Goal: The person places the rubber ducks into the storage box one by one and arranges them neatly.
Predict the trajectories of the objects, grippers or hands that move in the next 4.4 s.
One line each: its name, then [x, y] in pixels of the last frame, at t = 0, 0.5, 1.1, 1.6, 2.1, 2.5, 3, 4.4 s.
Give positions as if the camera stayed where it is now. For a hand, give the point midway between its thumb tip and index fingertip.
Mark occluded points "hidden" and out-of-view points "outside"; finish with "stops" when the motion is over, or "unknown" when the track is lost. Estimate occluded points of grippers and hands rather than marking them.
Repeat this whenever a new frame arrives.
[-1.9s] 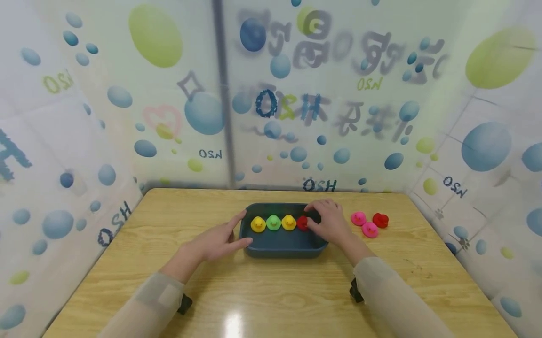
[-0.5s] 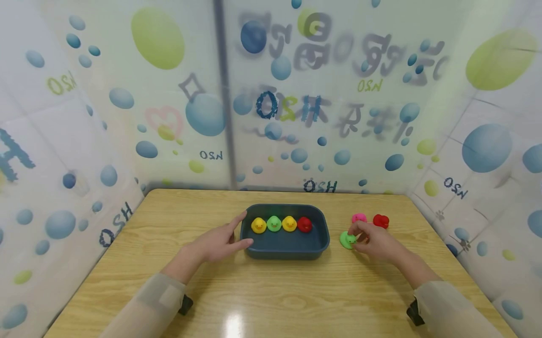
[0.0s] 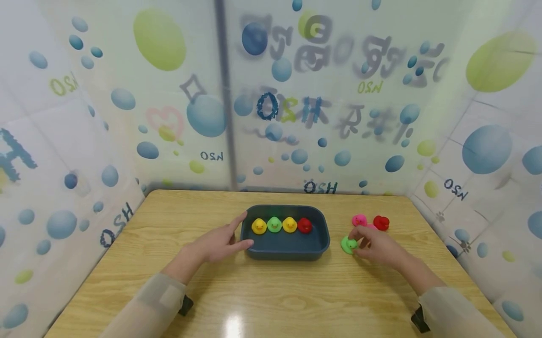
green rubber duck: [349, 244] [350, 240] [339, 230] [316, 229] [292, 236] [277, 237] [262, 240] [259, 239]
right hand: [347, 249] [347, 243] [336, 235] [313, 232] [288, 237] [272, 237] [258, 240] [269, 234]

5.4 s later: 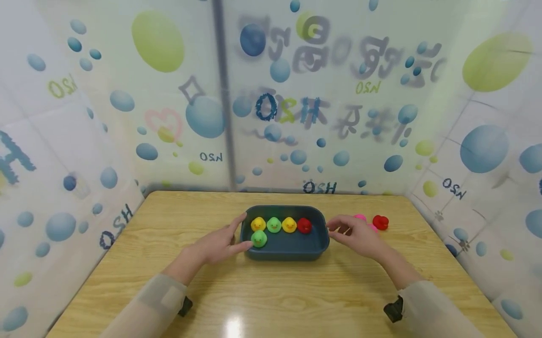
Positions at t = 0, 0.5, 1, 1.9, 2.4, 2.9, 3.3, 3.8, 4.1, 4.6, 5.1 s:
pink rubber duck: [373, 229] [373, 229] [373, 229] [368, 235] [365, 242] [358, 243] [344, 236] [322, 233] [311, 235] [295, 237] [281, 237]
right hand: [324, 232] [353, 235] [370, 233] [367, 238] [362, 244] [355, 243] [342, 239] [319, 235] [307, 237] [291, 238] [276, 236]

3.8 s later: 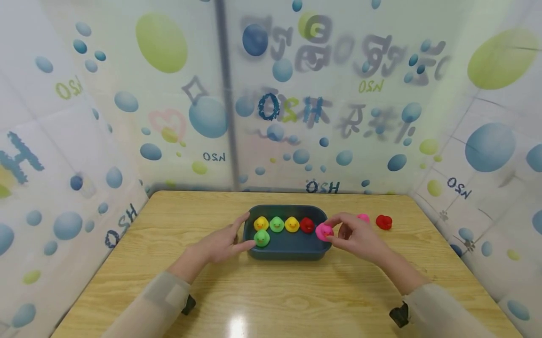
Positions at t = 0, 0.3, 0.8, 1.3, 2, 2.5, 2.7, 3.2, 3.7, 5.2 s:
pink rubber duck: [324, 232] [313, 234] [297, 236] [283, 236] [280, 239] stops
right hand: [322, 235] [310, 236] [294, 238] [279, 235] [276, 239] [275, 239] [275, 238] [275, 238] [275, 238] [343, 222]

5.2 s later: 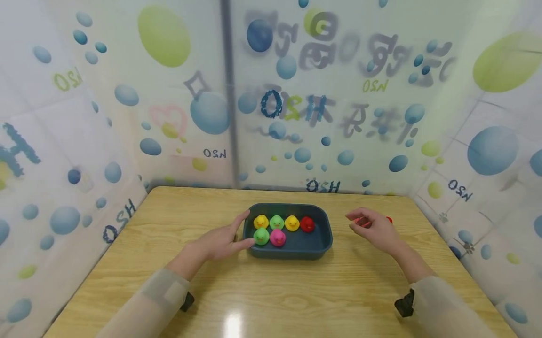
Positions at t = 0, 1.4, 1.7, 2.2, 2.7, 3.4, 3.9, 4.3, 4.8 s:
red rubber duck: [389, 220] [384, 224] [384, 225] [384, 228] [387, 228] [349, 224] [324, 226] [311, 229] [298, 229]
right hand: [344, 222] [384, 226] [383, 228] [383, 230] [384, 229] [347, 225] [322, 229] [306, 231] [293, 229]

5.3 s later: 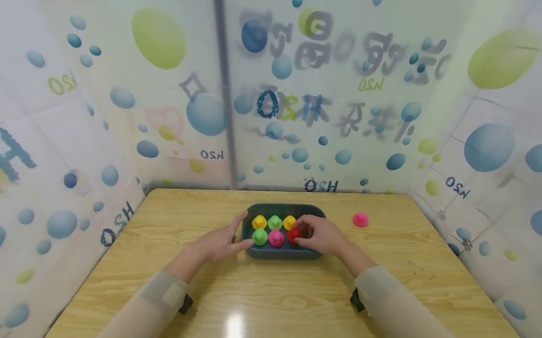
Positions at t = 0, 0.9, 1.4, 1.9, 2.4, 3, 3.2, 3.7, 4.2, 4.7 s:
right hand: [290, 235] [289, 236] [289, 238] [289, 238] [290, 234] [329, 213] [342, 212] [355, 220] [357, 224] [355, 227]

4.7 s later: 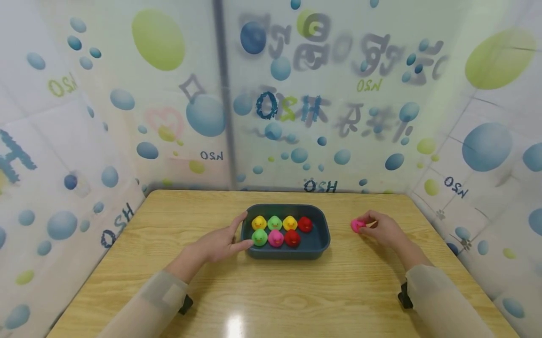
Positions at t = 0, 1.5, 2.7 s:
pink rubber duck: [358, 224] [333, 224] [308, 236]
right hand: [354, 227] [331, 227] [307, 238]

